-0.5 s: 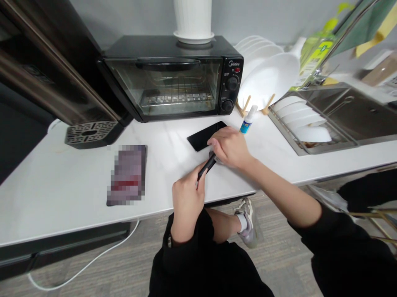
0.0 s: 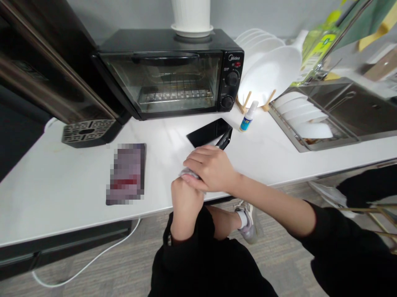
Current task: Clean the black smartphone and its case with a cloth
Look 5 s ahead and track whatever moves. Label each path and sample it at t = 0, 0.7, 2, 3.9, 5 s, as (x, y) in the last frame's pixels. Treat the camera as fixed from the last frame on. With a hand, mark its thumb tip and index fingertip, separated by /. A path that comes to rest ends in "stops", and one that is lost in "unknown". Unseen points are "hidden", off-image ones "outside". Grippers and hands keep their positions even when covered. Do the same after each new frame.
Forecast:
black phone case: (220, 147) (221, 148) (209, 151) hidden (208, 149)
light grey cleaning cloth: (194, 172) (192, 175) (198, 172) (201, 159) (199, 168)
right hand: (181, 178)/(187, 172) (183, 192)/(184, 180) (192, 170)/(189, 166) (191, 170)/(184, 164) (193, 165)/(190, 164)

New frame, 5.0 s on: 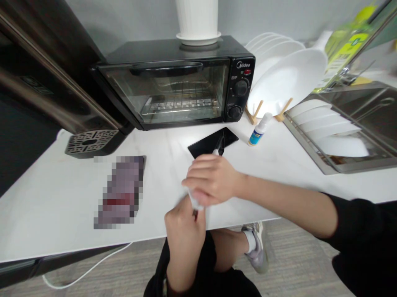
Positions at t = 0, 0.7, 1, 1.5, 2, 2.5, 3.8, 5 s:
black phone case: (211, 167) (200, 184) (211, 164) (204, 179) (211, 164) (205, 179) (200, 171) (195, 168)
light grey cleaning cloth: (198, 191) (204, 169) (201, 182) (207, 161) (199, 189) (209, 166) (190, 158) (193, 150)
left hand: (198, 198)/(200, 204) (197, 196)/(199, 198) (198, 198)/(199, 206) (198, 195)/(198, 196) (196, 199)/(198, 210) (198, 191)/(199, 194) (196, 165)/(203, 175) (199, 165)/(201, 181)
right hand: (191, 190)/(189, 185) (196, 176)/(190, 173) (193, 193)/(183, 187) (196, 166)/(188, 163) (191, 204)/(180, 192) (199, 159)/(195, 163) (184, 139)/(179, 145) (182, 116)/(192, 146)

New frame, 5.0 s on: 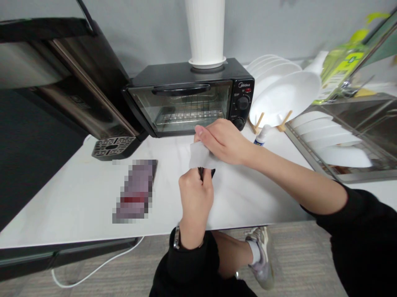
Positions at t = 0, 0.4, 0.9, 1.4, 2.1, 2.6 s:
light grey cleaning cloth: (201, 154) (201, 172) (201, 177) (195, 182) (198, 175) hidden
right hand: (193, 127)/(199, 151) (187, 141)/(190, 157) (186, 169)/(181, 165) (180, 160)/(180, 162) (182, 162)/(182, 166) (170, 178)/(182, 176)

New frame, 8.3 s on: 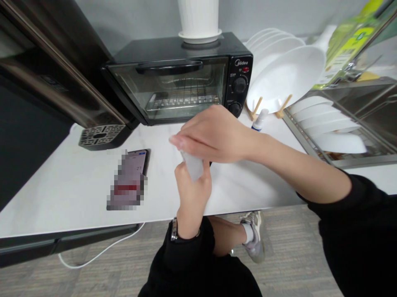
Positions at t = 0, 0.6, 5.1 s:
right hand: (166, 143)/(185, 153) (162, 155)/(183, 157) (175, 140)/(191, 154)

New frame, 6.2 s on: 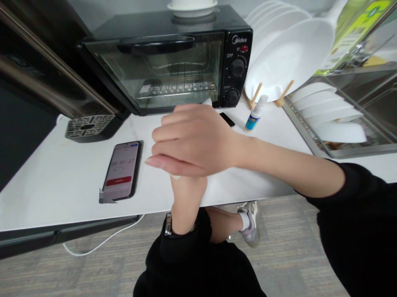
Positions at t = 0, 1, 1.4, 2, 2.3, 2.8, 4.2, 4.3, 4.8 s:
light grey cleaning cloth: (194, 139) (192, 114) (196, 144) (190, 149) (187, 163) (195, 143) (183, 168) (192, 143) (177, 172)
right hand: (140, 153)/(166, 153) (132, 193)/(152, 160) (146, 151)/(179, 156) (157, 120)/(181, 138) (150, 133)/(178, 146) (160, 112)/(183, 137) (154, 134)/(178, 145) (160, 119)/(180, 139) (156, 129)/(180, 143)

